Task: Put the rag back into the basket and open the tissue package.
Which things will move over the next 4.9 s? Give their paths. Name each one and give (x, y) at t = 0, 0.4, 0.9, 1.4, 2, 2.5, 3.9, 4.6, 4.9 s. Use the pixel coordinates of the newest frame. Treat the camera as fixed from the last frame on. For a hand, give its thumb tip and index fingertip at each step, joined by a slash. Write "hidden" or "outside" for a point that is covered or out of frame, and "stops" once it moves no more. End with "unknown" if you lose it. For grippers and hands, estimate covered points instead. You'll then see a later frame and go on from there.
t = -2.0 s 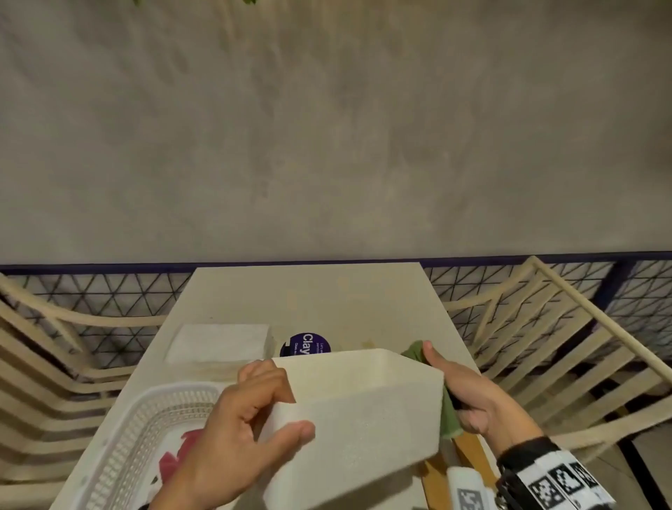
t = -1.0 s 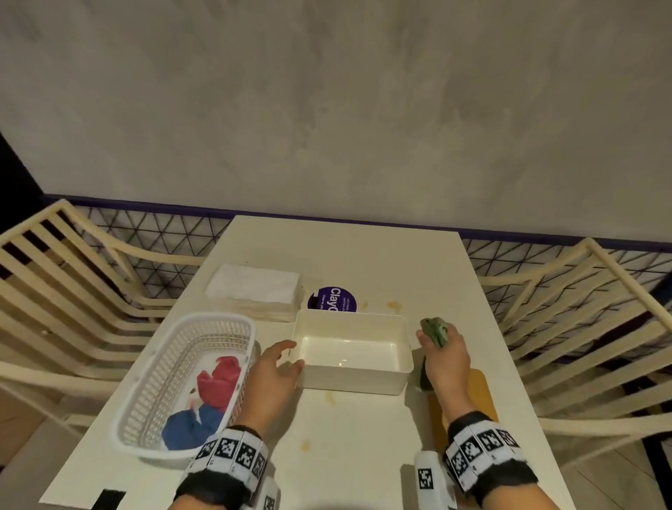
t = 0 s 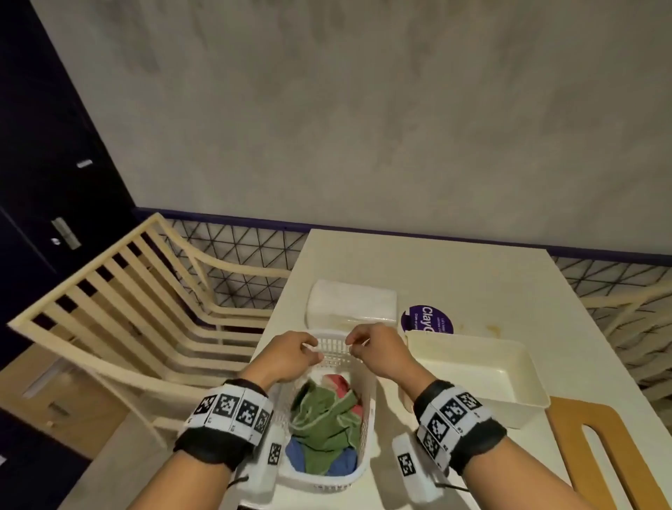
stack of white tissues: (352, 306) (352, 301) (354, 288) (525, 398) (552, 466) (523, 463) (531, 452) (524, 452) (546, 458)
clear plastic tissue wrapper: (352, 306) (352, 301) (354, 288) (524, 407) (553, 472) (523, 463) (535, 456) (533, 457) (550, 465)
left hand: (323, 354)/(316, 343) (318, 299)/(306, 297) (328, 270)/(312, 282) (499, 492)/(469, 450) (506, 394)/(509, 388) (513, 389)/(517, 378) (503, 378)/(492, 380) (504, 384)/(492, 382) (564, 412)/(529, 407)
right hand: (352, 348)/(346, 345) (367, 306)/(396, 298) (385, 260)/(397, 254) (580, 426)/(570, 385) (583, 453)/(557, 426) (510, 391)/(506, 382) (604, 472)/(620, 476) (620, 457)/(592, 444) (595, 473)/(583, 450)

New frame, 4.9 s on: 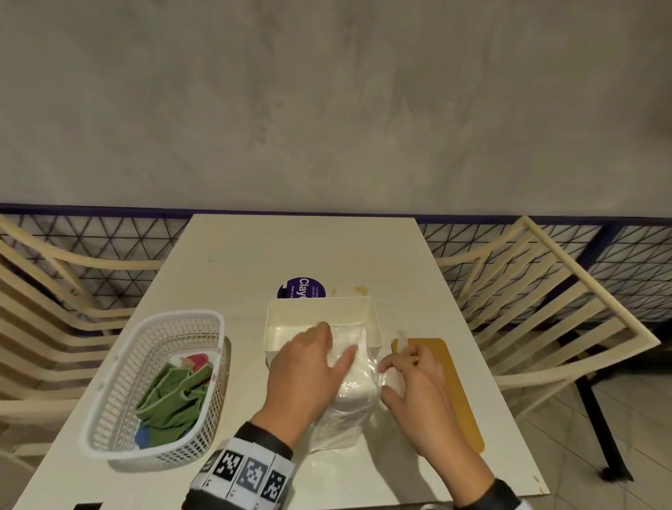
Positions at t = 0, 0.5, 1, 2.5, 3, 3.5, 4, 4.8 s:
stack of white tissues: (349, 384) (332, 382) (340, 389) (334, 384) (373, 394) (379, 401) (327, 426) (328, 424)
clear plastic tissue wrapper: (351, 389) (333, 387) (340, 392) (333, 392) (366, 400) (378, 405) (337, 429) (339, 426)
left hand: (354, 342)/(331, 344) (288, 358)/(290, 341) (343, 332)/(339, 324) (314, 446)/(301, 336) (385, 438)/(365, 334) (398, 452)/(401, 352) (347, 486)/(356, 377) (346, 476)/(356, 379)
right hand: (383, 387)/(374, 370) (365, 377)/(374, 407) (356, 376)/(350, 329) (373, 365)/(360, 369) (374, 380)/(383, 353) (396, 392)/(403, 378) (370, 427)/(364, 417) (363, 413)/(365, 415)

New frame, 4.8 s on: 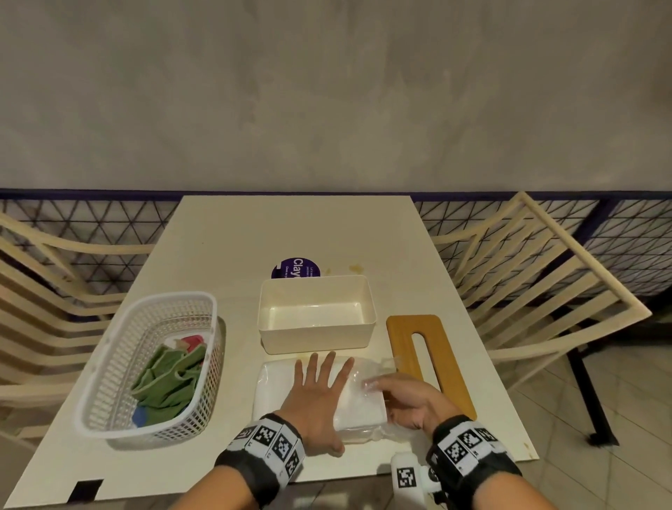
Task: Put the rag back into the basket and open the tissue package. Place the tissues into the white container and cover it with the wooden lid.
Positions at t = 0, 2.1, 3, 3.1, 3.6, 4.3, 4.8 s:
stack of white tissues: (323, 400) (468, 332) (320, 251) (279, 201) (165, 282) (280, 220) (290, 228)
left hand: (342, 448)/(350, 356) (297, 435)/(309, 366) (311, 321)/(325, 335) (318, 300)/(345, 326) (234, 223)/(274, 251) (284, 272)/(278, 291) (276, 292)/(273, 303)
right hand: (357, 388)/(360, 390) (533, 342)/(491, 315) (412, 257)/(388, 229) (402, 225)/(369, 195) (370, 266)/(372, 260) (350, 267)/(361, 282) (350, 282)/(356, 294)

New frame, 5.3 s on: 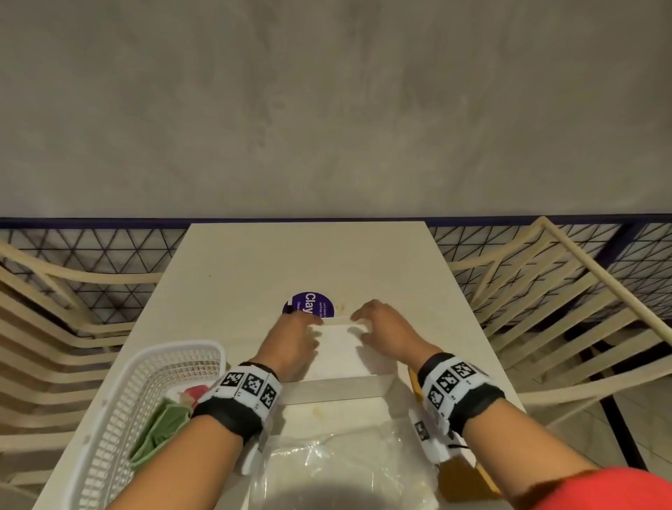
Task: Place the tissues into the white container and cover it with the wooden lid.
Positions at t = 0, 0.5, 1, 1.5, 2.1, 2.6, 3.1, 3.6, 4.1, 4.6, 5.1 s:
slotted wooden lid: (460, 463) (460, 463) (461, 427) (474, 427) (431, 355) (338, 352) (334, 351) stops
left hand: (312, 339)/(317, 319) (293, 366)/(302, 342) (299, 357)/(302, 342) (338, 351)/(340, 329) (342, 288)/(343, 284) (274, 341)/(280, 346) (280, 352)/(283, 354) (283, 360)/(272, 350) (285, 358)/(271, 339) (284, 356)/(271, 337) (279, 357)/(273, 344)
right hand: (359, 332)/(350, 313) (385, 357)/(371, 339) (467, 417)/(497, 402) (480, 424)/(497, 404) (433, 308)/(433, 294) (386, 340)/(390, 340) (389, 345)/(384, 339) (396, 346)/(395, 332) (392, 347)/(391, 335) (391, 345)/(388, 330) (395, 344)/(390, 325)

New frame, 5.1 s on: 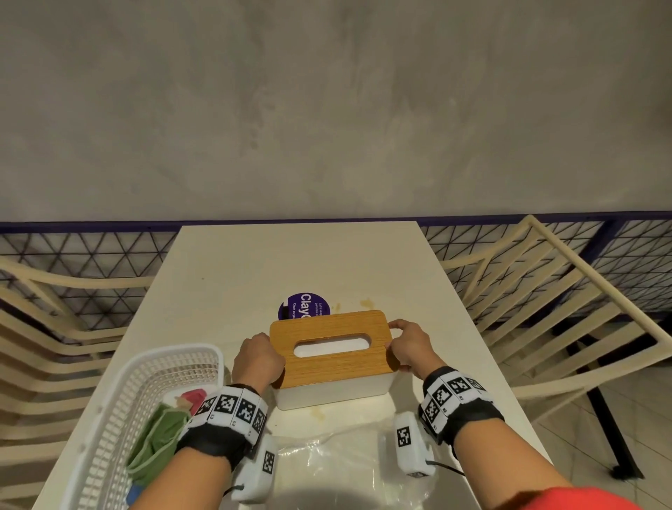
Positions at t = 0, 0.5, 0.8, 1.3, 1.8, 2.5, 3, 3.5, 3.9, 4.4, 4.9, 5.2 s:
left hand: (277, 358)/(271, 345) (288, 387)/(295, 322) (287, 376)/(295, 315) (289, 372)/(289, 333) (306, 367)/(288, 339) (306, 367)/(289, 339) (308, 366)/(289, 334) (307, 368)/(289, 334) (308, 367)/(290, 334) (312, 358)/(298, 333) (316, 343)/(312, 333) (307, 335)/(311, 343)
right hand: (392, 342)/(387, 323) (377, 361)/(357, 316) (374, 367)/(358, 318) (375, 358)/(363, 326) (313, 340)/(324, 342) (304, 341)/(317, 341) (307, 347)/(302, 351) (313, 347)/(317, 355) (312, 350)/(314, 355) (336, 334)/(328, 340) (331, 330)/(327, 336) (329, 331)/(328, 339)

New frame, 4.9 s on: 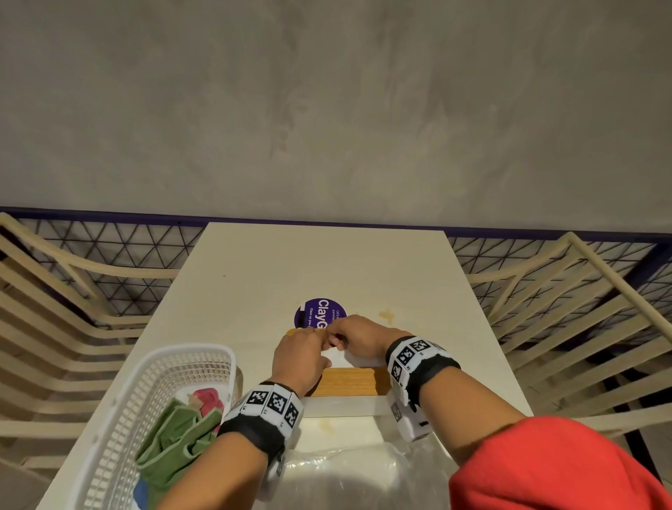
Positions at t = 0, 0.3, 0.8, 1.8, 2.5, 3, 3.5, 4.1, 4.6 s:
left hand: (329, 354)/(326, 343) (321, 345)/(324, 354) (320, 351)/(322, 350) (319, 346)/(322, 351) (331, 343)/(332, 344) (331, 361)/(325, 340) (331, 358)/(330, 354) (324, 359)/(322, 358) (321, 359)/(318, 359)
right hand: (346, 341)/(342, 348) (344, 343)/(343, 351) (343, 359)/(341, 364) (345, 351)/(346, 354) (330, 367)/(339, 348) (344, 339)/(348, 343) (351, 354)/(351, 347) (370, 346)/(366, 332) (413, 327)/(403, 327)

